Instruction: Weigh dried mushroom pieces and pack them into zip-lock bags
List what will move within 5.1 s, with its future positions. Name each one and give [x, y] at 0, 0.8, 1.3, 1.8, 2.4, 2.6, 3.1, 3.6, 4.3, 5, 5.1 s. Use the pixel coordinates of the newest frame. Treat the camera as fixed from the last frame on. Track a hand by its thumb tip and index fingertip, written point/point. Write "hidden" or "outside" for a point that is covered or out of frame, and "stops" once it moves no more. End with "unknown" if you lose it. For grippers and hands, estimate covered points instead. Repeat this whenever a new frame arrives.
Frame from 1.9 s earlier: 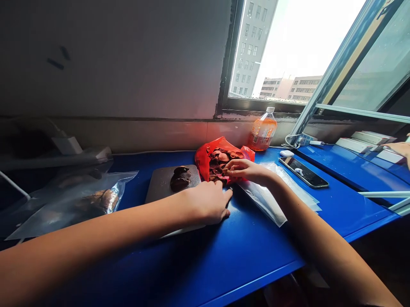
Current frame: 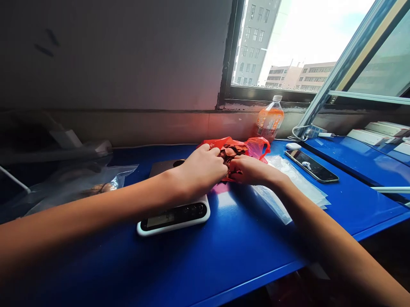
red plastic bag of dried pieces: [232, 153] [223, 159] [223, 159] [223, 159] [223, 159] [223, 159] [223, 159] [223, 159] [233, 154] stops
small tan mushroom piece: hidden hidden [184, 185] [184, 185] [184, 185] [184, 185] [185, 185] [191, 193] hidden hidden hidden
left hand: [214, 175]/[214, 180] [172, 163]/[176, 155] [117, 171]/[121, 167] [124, 178]/[127, 173] [125, 178]/[128, 173] [125, 179]/[128, 174] [126, 179]/[130, 175] [126, 179]/[131, 175] [208, 162]/[213, 162] [203, 157]/[202, 165] [201, 159]/[199, 167]
right hand: [229, 177]/[233, 179] [222, 166]/[218, 170] [219, 167]/[215, 165] [219, 170]/[224, 174] [220, 172]/[221, 175] [220, 171]/[221, 174] [180, 200]/[179, 193] [183, 196]/[186, 201] [213, 170]/[214, 169] [230, 157]/[232, 163] [235, 154]/[238, 161]

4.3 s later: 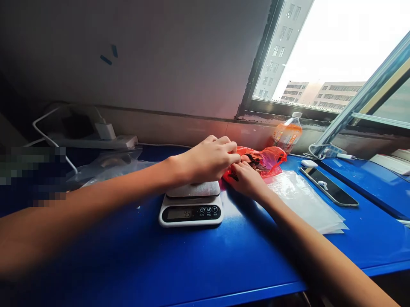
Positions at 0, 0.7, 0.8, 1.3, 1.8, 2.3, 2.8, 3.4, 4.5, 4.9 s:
small brown mushroom sliver: hidden hidden hidden hidden hidden hidden hidden hidden [209, 187] [199, 187]
left hand: [228, 166]/[232, 167] [222, 161]/[220, 168] [220, 162]/[217, 169] [216, 165]/[215, 170] [219, 166]/[216, 169] [219, 166]/[213, 170] [222, 167]/[221, 169] [214, 167]/[212, 171] [149, 179]/[151, 179] [149, 181]/[152, 181]
right hand: [228, 175]/[229, 174] [246, 164]/[246, 171] [251, 162]/[252, 169] [234, 171]/[235, 167] [236, 167]/[236, 170] [255, 156]/[257, 158] [234, 171]/[236, 169] [246, 174]/[243, 167] [212, 191]/[204, 193] [210, 188]/[204, 185]

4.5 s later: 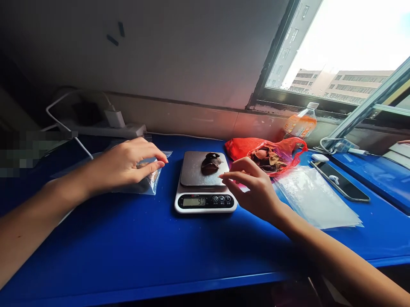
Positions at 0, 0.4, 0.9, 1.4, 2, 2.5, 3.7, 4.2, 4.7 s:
small brown mushroom sliver: [222, 177] [212, 176] [212, 177] [212, 177] [212, 177] [212, 177] [214, 176] hidden hidden
left hand: [164, 166]/[165, 167] [164, 168]/[166, 169] [164, 169]/[166, 171] [166, 172]/[167, 173] [166, 172]/[168, 173] [174, 174]/[176, 174] [209, 173]/[209, 175] [230, 167]/[225, 169] unknown
right hand: [226, 180]/[219, 182] [224, 177]/[218, 174] [324, 148]/[321, 145] [308, 168]/[303, 167] [289, 175]/[292, 174] [250, 164]/[252, 166] [257, 159]/[258, 162] [250, 168]/[248, 165] [241, 189]/[234, 181]

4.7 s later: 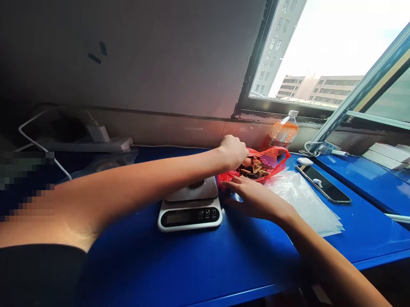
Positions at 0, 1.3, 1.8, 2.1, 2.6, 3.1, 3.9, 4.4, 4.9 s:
red plastic bag of dried pieces: hidden [252, 153] [248, 157] [250, 167] stops
clear zip-lock bag: [304, 200] [304, 200] [304, 200] [304, 200] [304, 200] [304, 200] [296, 210] [252, 222] [101, 260]
flat tan mushroom piece: hidden hidden [238, 169] [211, 188] [203, 189] stops
right hand: [230, 200]/[223, 192] [228, 161]/[234, 166] [246, 164]/[239, 161] [224, 190]/[211, 188] [272, 177]/[263, 173] [283, 191]/[274, 184] [281, 186]/[273, 183] unknown

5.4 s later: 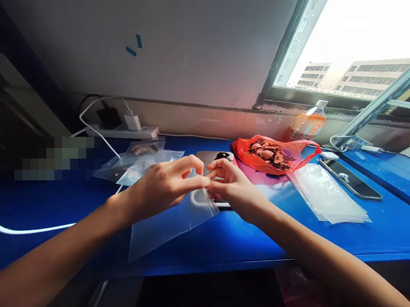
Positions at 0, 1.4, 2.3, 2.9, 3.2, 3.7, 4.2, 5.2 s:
clear zip-lock bag: [172, 217] [188, 193] [184, 182] [183, 182] [183, 181] [178, 177] [177, 175] [142, 167]
bunch of dark dried mushroom pieces: [223, 158] [223, 158] [223, 158] [223, 158] [223, 158] [223, 158] [222, 165] [141, 182]
left hand: [189, 179]/[204, 186] [197, 220]/[213, 182] [191, 191]/[207, 158] [192, 191]/[208, 160] [194, 191]/[207, 158] [193, 189]/[204, 154] [190, 187]/[203, 155] [154, 140]/[152, 100]
right hand: [202, 189]/[207, 171] [193, 221]/[196, 172] [229, 181]/[225, 173] [225, 183]/[220, 184] [232, 170]/[222, 174] [222, 159]/[218, 145] [221, 167]/[213, 163] [185, 162]/[170, 148]

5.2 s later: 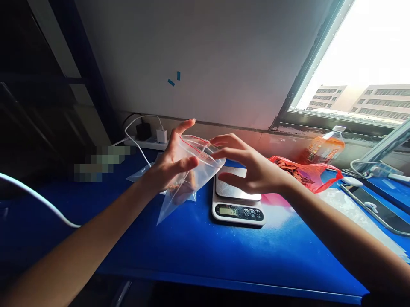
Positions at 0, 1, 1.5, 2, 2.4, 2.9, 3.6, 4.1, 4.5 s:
clear zip-lock bag: [189, 175] [193, 183] [195, 195] [199, 200] [189, 170] [163, 154] [174, 166] stops
bunch of dark dried mushroom pieces: [182, 188] [188, 200] [193, 211] [192, 213] [182, 188] [160, 167] hidden hidden hidden
left hand: [198, 154]/[196, 122] [195, 146]/[195, 148] [205, 150]/[203, 153] [206, 157]/[204, 159] [189, 137]/[186, 139] [147, 121]/[146, 120] [186, 166]/[183, 161] stops
right hand: [220, 174]/[209, 161] [212, 160]/[208, 142] [211, 161]/[206, 145] [208, 163]/[208, 150] [213, 155]/[214, 146] [288, 143]/[286, 141] [280, 170]/[276, 166] [243, 181]/[239, 167] unknown

